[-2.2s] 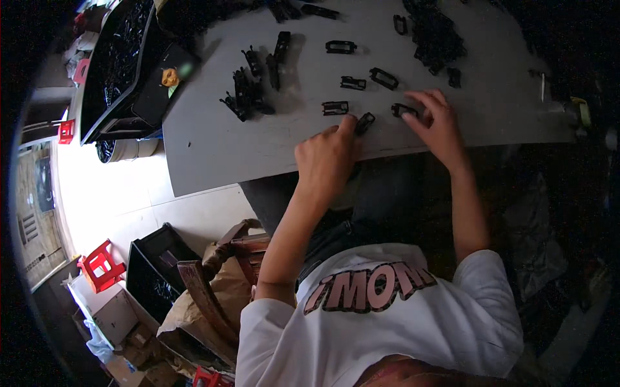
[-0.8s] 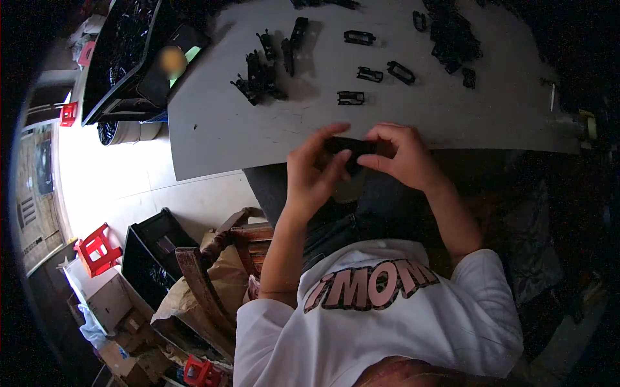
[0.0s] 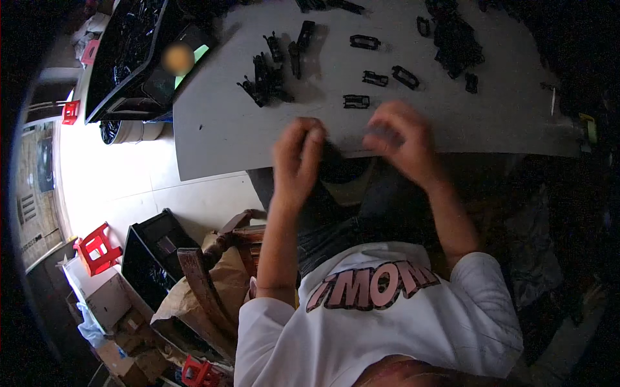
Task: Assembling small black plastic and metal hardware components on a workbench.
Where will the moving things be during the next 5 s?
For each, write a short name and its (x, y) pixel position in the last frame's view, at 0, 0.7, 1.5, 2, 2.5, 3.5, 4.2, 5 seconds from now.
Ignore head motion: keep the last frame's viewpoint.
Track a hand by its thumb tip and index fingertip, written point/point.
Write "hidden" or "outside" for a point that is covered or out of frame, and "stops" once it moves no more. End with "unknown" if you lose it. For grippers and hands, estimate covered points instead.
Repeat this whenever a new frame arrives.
short black metal clip: (356, 102) (356, 100) (344, 117) (336, 121) (348, 138) hidden hidden hidden
short black metal clip: (375, 78) (375, 78) (375, 78) (375, 78) (375, 78) (350, 76) (363, 82) hidden
black oval plastic frame: (405, 77) (376, 108) (367, 128) hidden hidden hidden hidden hidden
black oval plastic frame: (364, 42) (364, 42) (364, 42) (364, 42) (364, 42) (361, 76) (370, 84) hidden
long black forked plastic piece: (278, 89) (272, 79) (303, 118) (314, 122) (328, 138) hidden hidden hidden
long black forked plastic piece: (251, 92) (245, 88) (255, 120) (255, 120) (255, 120) hidden (304, 124) (301, 130)
left hand: (317, 137)/(320, 120) (273, 98)/(278, 77) (313, 123)/(311, 102) (323, 113)/(317, 122) (345, 143)/(335, 142) (273, 131)/(278, 112) (303, 132)/(298, 114) (310, 135)/(306, 117)
right hand: (367, 134)/(377, 120) (369, 108)/(365, 91) (356, 126)/(354, 107) (354, 133)/(347, 115) (366, 145)/(365, 132) (356, 82)/(359, 57) (370, 87)/(374, 64) (333, 136)/(325, 121)

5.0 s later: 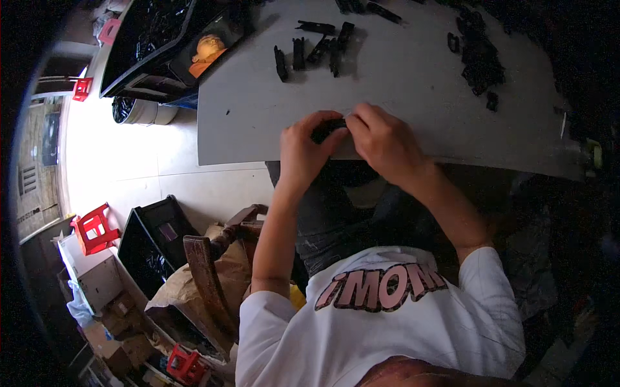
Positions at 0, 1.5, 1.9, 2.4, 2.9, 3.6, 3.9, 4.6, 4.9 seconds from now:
black oval plastic frame: (453, 43) (453, 43) (453, 43) (453, 43) (441, 50) (426, 61) (418, 48) (441, 96) hidden
short black metal clip: (491, 101) (436, 99) (419, 109) (421, 97) (401, 107) stops
short black metal clip: hidden (426, 84) (402, 77) (393, 74) (399, 74) stops
long black forked plastic piece: (334, 59) (334, 59) (334, 59) (334, 59) (334, 59) (327, 68) (341, 80) (366, 134) (367, 133)
left hand: (336, 134)/(335, 116) (387, 141)/(394, 131) (382, 100)/(385, 88) (394, 84)/(400, 70) (387, 109)/(394, 94) (330, 69)/(327, 43) (325, 73)/(325, 72) (365, 144)/(367, 123) (358, 139)/(362, 124)
right hand: (359, 136)/(354, 122) (431, 97)/(437, 90) (436, 109)/(443, 106) (428, 97)/(422, 88) (430, 40)/(445, 40) (438, 67)/(440, 63) (417, 59)/(423, 47) (446, 101)/(448, 87) (422, 110)/(409, 94)

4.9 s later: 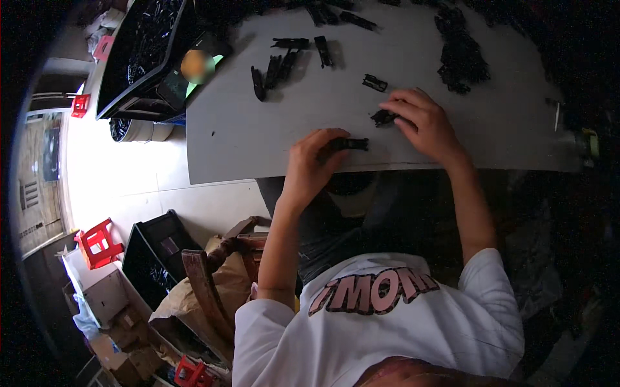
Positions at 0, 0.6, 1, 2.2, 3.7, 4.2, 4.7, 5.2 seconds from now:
short black metal clip: (383, 117) (374, 138) (369, 151) hidden hidden hidden hidden hidden
short black metal clip: hidden hidden hidden (399, 124) hidden (361, 114) (360, 107) (360, 107)
short black metal clip: hidden hidden hidden (348, 120) (365, 122) (366, 125) (367, 129) (360, 130)
long black forked plastic piece: (346, 145) (344, 142) (358, 149) hidden hidden hidden hidden hidden
left hand: (339, 152)/(342, 136) (350, 148)/(347, 128) (357, 151)/(358, 130) (353, 131)/(345, 113) (362, 133)/(364, 115) (359, 142)/(361, 125) (365, 139)/(364, 122) (343, 119)/(344, 105)
right hand: (402, 117)/(387, 102) (367, 148)/(357, 132) (375, 163)/(378, 153) (414, 127)/(418, 115) (384, 119)/(374, 96) (380, 130)/(372, 104) outside (391, 20)/(385, 5)

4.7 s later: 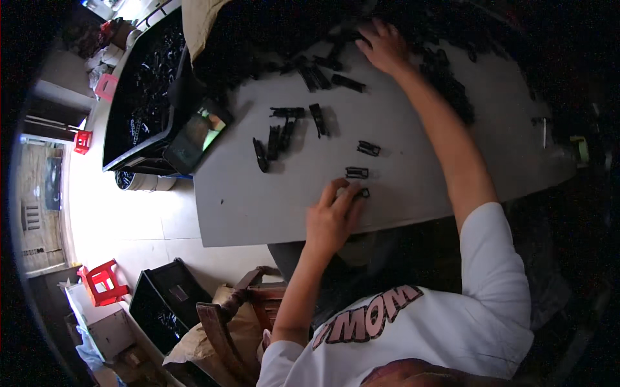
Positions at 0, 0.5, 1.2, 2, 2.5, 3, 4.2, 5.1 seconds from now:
short black metal clip: (356, 173) (356, 173) (356, 173) (356, 173) (356, 173) (356, 173) (356, 173) (324, 200)
short black metal clip: (359, 193) (353, 195) (353, 195) (352, 195) (337, 216) (345, 224) hidden hidden
long black forked plastic piece: (318, 120) (318, 120) (291, 173) (325, 222) (317, 222) (326, 226) hidden hidden
long black forked plastic piece: (261, 155) (261, 155) (261, 155) (261, 155) (261, 155) (261, 155) (252, 157) (302, 209)
black oval plastic frame: hidden hidden (398, 118) (397, 117) (397, 117) (397, 117) (382, 150) (338, 208)
left hand: (359, 200)/(357, 186) (338, 184)/(337, 172) (293, 171)/(283, 151) (325, 228)/(320, 210) (326, 223)/(323, 206) (331, 224)/(328, 211) (260, 169)/(242, 159) (313, 203)/(309, 194)
right hand: (360, 41)/(360, 24) (373, 71)/(366, 57) (398, 142)/(393, 126) (362, 199)/(354, 185) (352, 219)/(343, 205) (350, 232)/(351, 213) (380, 152)/(380, 129) (336, 204)/(327, 189)

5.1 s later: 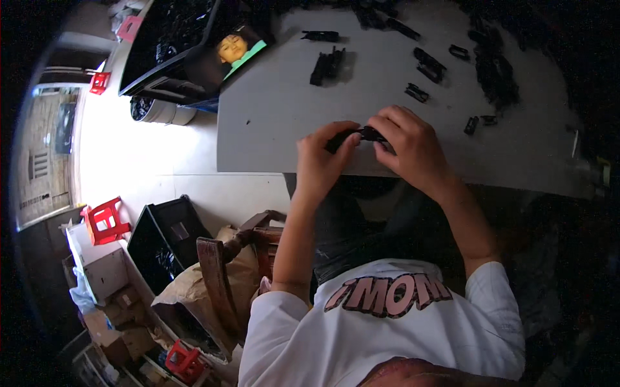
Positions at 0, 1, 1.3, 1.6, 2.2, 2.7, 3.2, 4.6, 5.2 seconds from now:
short black metal clip: (417, 93) (417, 93) (417, 93) (417, 93) (417, 93) (415, 93) (385, 132) hidden hidden
long black forked plastic piece: (320, 69) (320, 69) (320, 69) (321, 68) (373, 126) (378, 131) (371, 136) (372, 156) (371, 156)
black oval plastic frame: (459, 52) (457, 51) (458, 53) (459, 55) (430, 140) (422, 100) (407, 139) hidden hidden
short black metal clip: (471, 126) (471, 126) (471, 126) (471, 126) (471, 126) (471, 126) (471, 126) (471, 129) (412, 125)
left hand: (354, 136)/(351, 126) (390, 202)/(396, 185) (360, 142)/(359, 130) (316, 84)/(309, 69) (362, 141)/(362, 123) (368, 141)/(368, 122) (370, 143)/(370, 123) (364, 137)/(369, 138) (367, 139)/(369, 141)
right hand: (379, 142)/(374, 122) (449, 52)/(447, 46) (458, 51)/(454, 43) (467, 55)/(460, 41) (429, 144)/(433, 127) (419, 102)/(425, 87) (400, 138)/(394, 120) (473, 129)/(467, 115) (415, 94)/(419, 85)

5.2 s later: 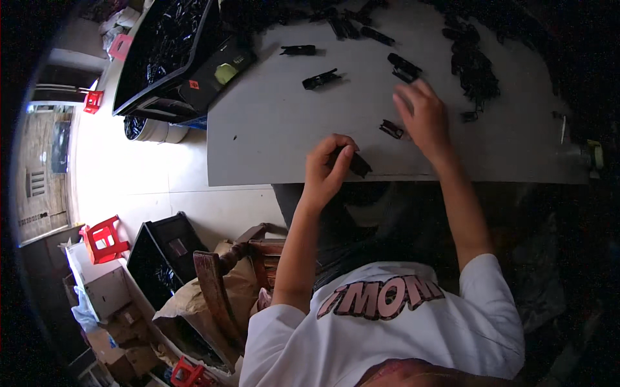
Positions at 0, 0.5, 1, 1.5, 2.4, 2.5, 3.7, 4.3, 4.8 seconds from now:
long black forked plastic piece: (321, 79) (321, 79) (326, 79) (347, 123) (348, 130) (347, 130) (315, 147) (313, 149) hidden
black oval plastic frame: (404, 75) (425, 103) (404, 130) (390, 138) hidden hidden hidden hidden hidden
short black metal clip: (469, 116) (469, 116) (469, 116) (469, 116) (469, 116) (469, 116) (459, 117) (378, 103) (378, 103)
black oval plastic frame: hidden hidden hidden hidden hidden hidden hidden (461, 65) (444, 108)
left hand: (351, 146)/(354, 148) (322, 115)/(324, 102) (319, 88)/(312, 75) (345, 115)/(337, 120) (360, 127)/(348, 130) (360, 128)/(348, 130) (289, 120)/(305, 128) (304, 123)/(307, 123) (310, 59)/(306, 44)
right hand: (396, 99)/(401, 90) (418, 105)/(429, 101) (394, 134)/(401, 117) (387, 138)/(386, 119) (372, 141)/(366, 119) (371, 141)/(365, 119) (456, 125)/(457, 112) (463, 64)/(460, 53) (442, 107)/(447, 98)

